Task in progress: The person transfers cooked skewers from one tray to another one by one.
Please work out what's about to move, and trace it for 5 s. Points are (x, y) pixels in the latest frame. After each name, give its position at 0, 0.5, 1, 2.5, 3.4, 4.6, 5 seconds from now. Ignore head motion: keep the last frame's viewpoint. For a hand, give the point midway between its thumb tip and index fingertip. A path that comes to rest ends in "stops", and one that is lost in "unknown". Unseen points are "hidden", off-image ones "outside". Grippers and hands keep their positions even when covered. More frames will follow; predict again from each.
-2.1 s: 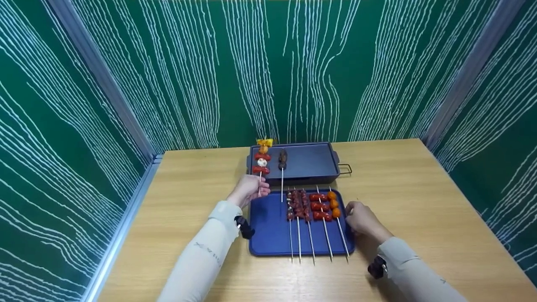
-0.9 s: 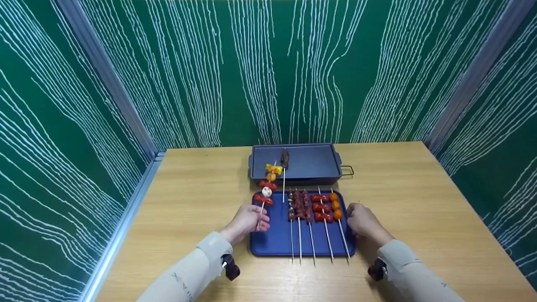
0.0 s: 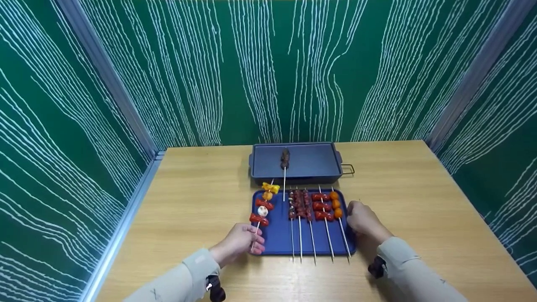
mixed skewer with sausages, mushroom and yellow pepper: (263, 211) (268, 217) (277, 214) stops
left hand: (272, 235) (280, 241) (291, 237) (287, 226) (290, 196) (296, 189) (297, 186)

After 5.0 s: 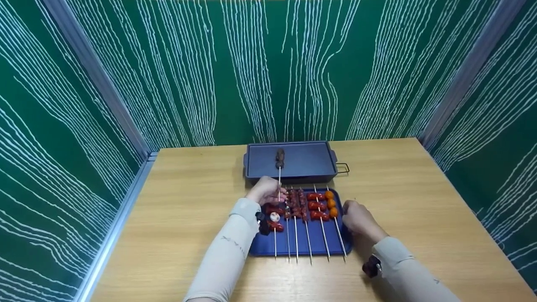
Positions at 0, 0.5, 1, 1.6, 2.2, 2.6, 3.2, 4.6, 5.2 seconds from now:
brown meat skewer: (279, 167) (280, 167) (279, 164) (278, 152) (273, 158) (267, 167) (262, 183) (258, 213) (258, 214)
left hand: (292, 186) (293, 183) (294, 181) (292, 173) (289, 181) (283, 191) (277, 206) (271, 238) (274, 236)

